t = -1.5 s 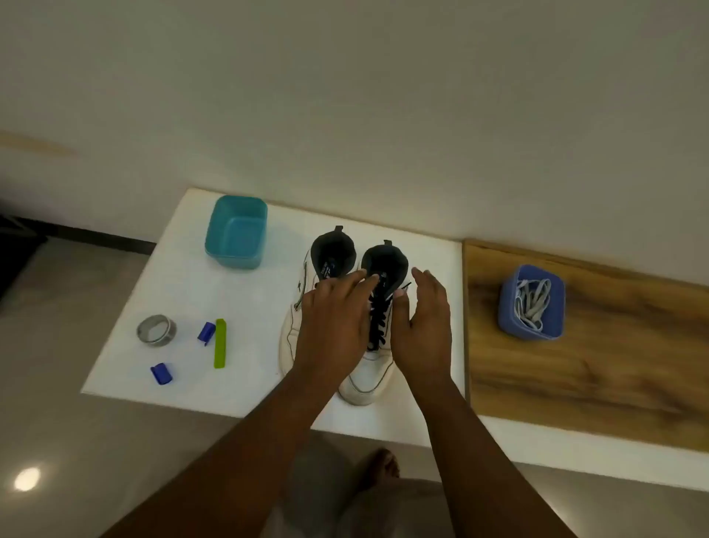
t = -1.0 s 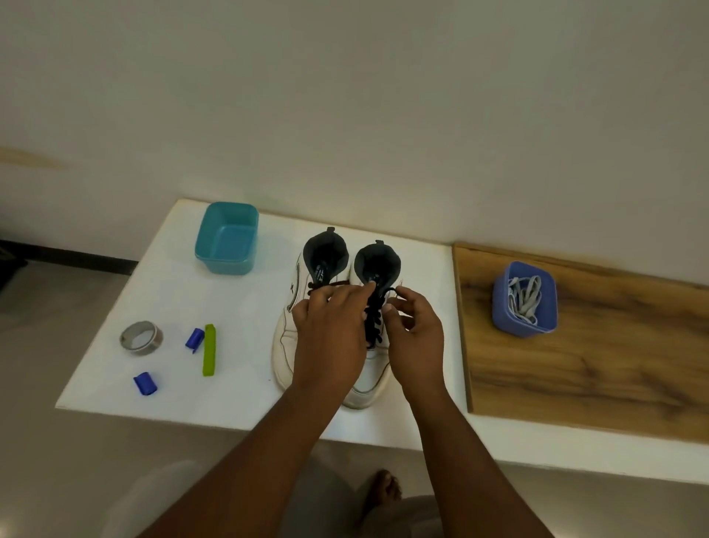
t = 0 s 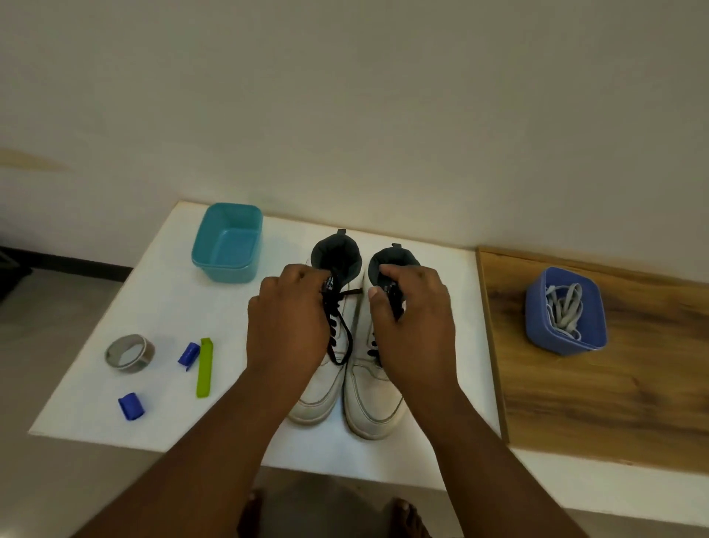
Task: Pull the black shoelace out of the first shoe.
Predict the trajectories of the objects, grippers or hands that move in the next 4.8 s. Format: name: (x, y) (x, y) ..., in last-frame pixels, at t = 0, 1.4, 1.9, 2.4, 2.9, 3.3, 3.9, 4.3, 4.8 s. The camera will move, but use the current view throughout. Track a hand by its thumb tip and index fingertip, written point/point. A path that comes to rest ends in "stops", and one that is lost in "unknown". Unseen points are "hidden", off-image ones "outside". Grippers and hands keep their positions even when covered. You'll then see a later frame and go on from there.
white sneaker: (330, 338) (322, 339) (319, 332) (323, 340) (319, 340) (317, 339) (312, 333) stops
white sneaker: (379, 349) (394, 341) stops
black shoelace: (336, 322) (317, 322) (330, 300) (338, 314) (314, 296) (312, 284) (305, 302) (313, 296) (323, 307)
left hand: (312, 299)/(322, 267) (322, 298)/(330, 280) (326, 284)/(327, 274) (317, 292)/(322, 284) (332, 297)/(330, 279) (326, 258)/(329, 255) (279, 246)/(272, 225) (301, 275)/(270, 250) (327, 288)/(329, 278)
right hand: (379, 289)/(385, 267) (363, 302)/(359, 299) (497, 265)/(492, 262) (534, 263)/(529, 262) (346, 288)/(349, 286) (359, 300)/(362, 291) (324, 302)/(334, 277) (358, 272)/(359, 256) (406, 270)/(421, 252)

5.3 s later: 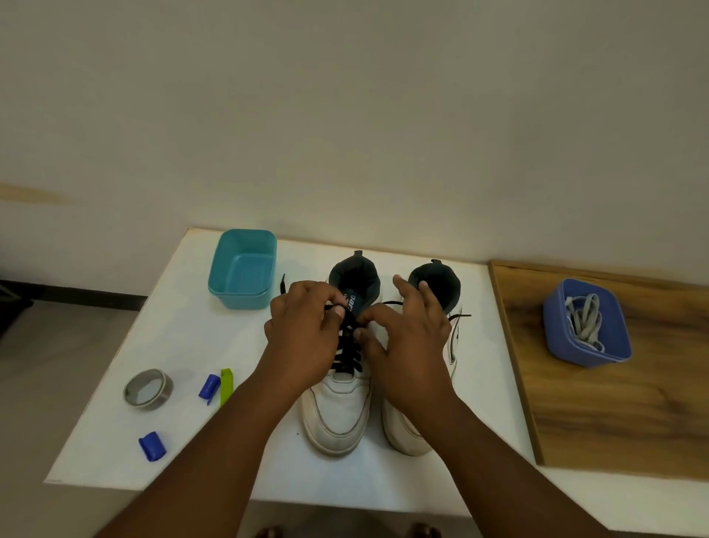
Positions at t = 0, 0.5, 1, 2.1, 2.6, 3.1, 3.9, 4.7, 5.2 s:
black shoelace: (348, 338) (356, 327) (349, 332) (350, 344) (350, 344) (362, 341) (358, 338) (354, 339) (360, 341)
left hand: (334, 304)/(343, 299) (344, 301)/(340, 289) (265, 249)/(255, 246) (326, 321)/(342, 297) (319, 312)/(329, 303) (357, 315)/(361, 310) (356, 314)/(356, 308) (350, 317)/(348, 310) (353, 305)/(360, 290)
right hand: (361, 328)/(359, 317) (376, 324)/(361, 322) (488, 276)/(499, 264) (374, 333)/(362, 279) (397, 328)/(370, 301) (395, 319)/(377, 285) (384, 327)/(363, 310) (382, 323)/(363, 308) (387, 328)/(368, 313)

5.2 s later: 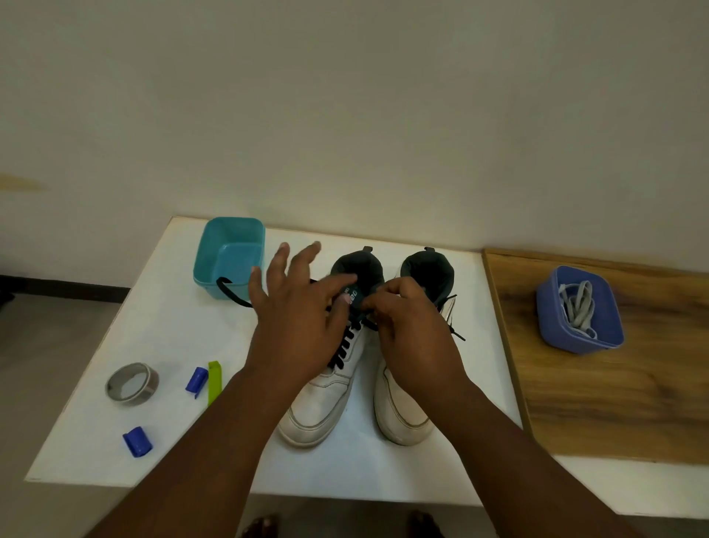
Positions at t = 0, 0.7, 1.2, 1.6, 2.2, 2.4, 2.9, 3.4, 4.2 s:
left hand: (343, 294)/(351, 278) (311, 280)/(318, 266) (314, 272)/(317, 269) (272, 252)/(285, 269) (355, 312)/(339, 270) (353, 302)/(342, 279) stops
right hand: (379, 317)/(359, 302) (384, 311)/(366, 285) (383, 313)/(365, 291) (385, 311)/(368, 290) (366, 310)/(360, 309) (374, 302)/(367, 306) (367, 307)/(360, 309) (365, 313)/(354, 297) (379, 297)/(371, 300)

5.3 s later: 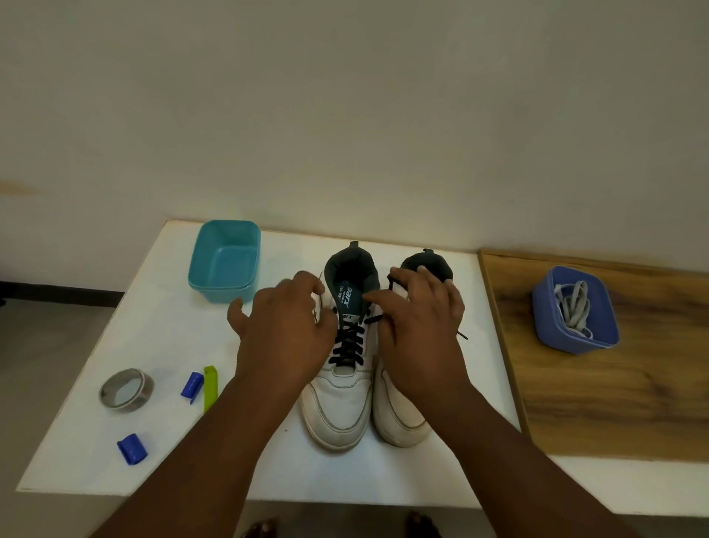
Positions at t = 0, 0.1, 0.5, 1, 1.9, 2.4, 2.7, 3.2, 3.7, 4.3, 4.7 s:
left hand: (326, 301)/(322, 289) (341, 303)/(340, 285) (328, 302)/(339, 277) (314, 309)/(333, 294) (302, 307)/(334, 292) (303, 306)/(333, 290) stops
right hand: (387, 315)/(367, 298) (395, 311)/(373, 292) (374, 312)/(361, 292) (372, 305)/(363, 314) (360, 313)/(353, 317) (351, 310)/(348, 313) (353, 327)/(337, 308) (418, 301)/(410, 301) (415, 287)/(402, 287) (380, 301)/(371, 306) (437, 287)/(432, 279)

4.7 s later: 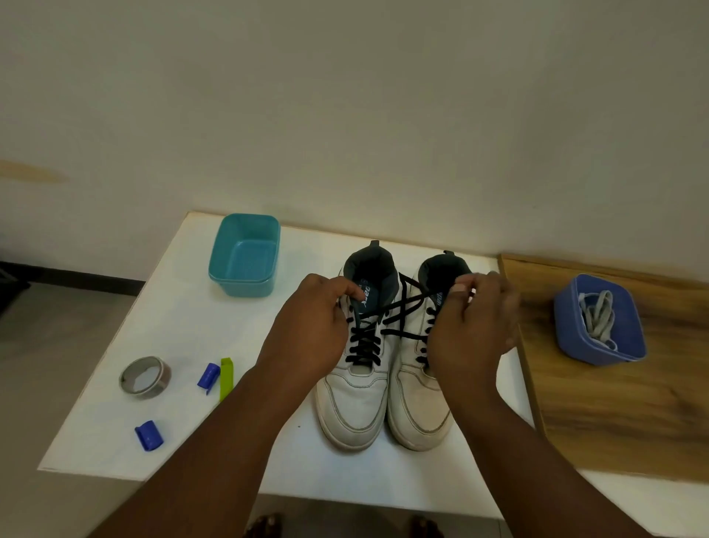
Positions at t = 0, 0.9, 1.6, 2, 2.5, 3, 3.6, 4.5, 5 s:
white sneaker: (358, 353) (359, 352) (368, 353) (364, 357) (370, 356) (376, 356) (367, 356) (363, 354) (361, 355)
black shoelace: (371, 333) (367, 336) (374, 339) (369, 344) (391, 336) (398, 328) (382, 338) (374, 342) (364, 342)
left hand: (331, 300)/(360, 289) (329, 300)/(358, 289) (338, 306)/(358, 296) (358, 330)/(363, 307) (377, 325)/(378, 296) (389, 317)/(386, 311) (388, 318)/(380, 312) (366, 298)/(371, 273) (305, 280)/(298, 266)
right hand: (464, 290)/(458, 281) (410, 303)/(401, 303) (394, 313)/(390, 312) (389, 310)/(389, 311) (467, 270)/(452, 265) (420, 317)/(424, 320) (410, 318)/(394, 306) stops

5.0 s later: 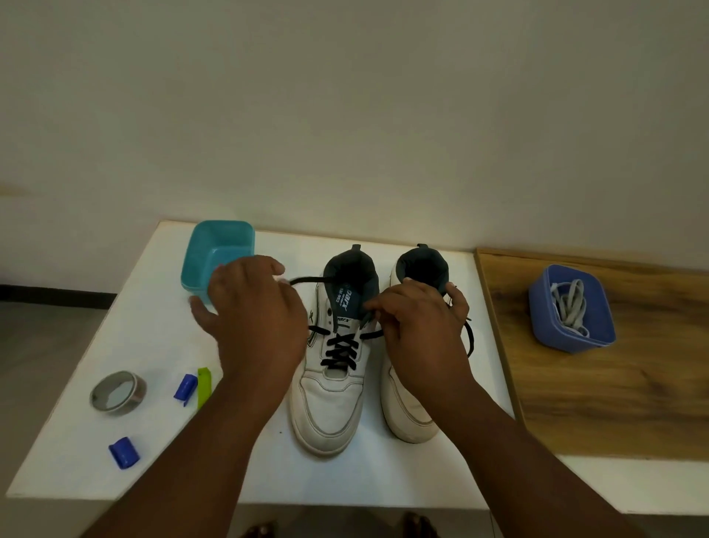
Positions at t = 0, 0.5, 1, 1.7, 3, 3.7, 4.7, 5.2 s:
white sneaker: (337, 357) (335, 358) (340, 358) (339, 360) (338, 360) (337, 359) (326, 346) (326, 346)
black shoelace: (338, 344) (340, 348) (354, 342) (355, 340) (349, 346) (346, 346) (334, 337) (333, 337)
left hand: (275, 286)/(268, 272) (340, 305)/(324, 281) (354, 312)/(355, 304) (359, 325)/(360, 314) (349, 315)/(353, 297) (343, 322)/(348, 311) (328, 310)/(329, 309) (327, 316)/(334, 305)
right hand: (383, 313)/(368, 306) (356, 322)/(356, 314) (375, 309)/(363, 317) (384, 323)/(367, 319) (381, 319)/(364, 318) (380, 319)/(362, 315) (372, 315)/(357, 316) (351, 333)/(339, 311)

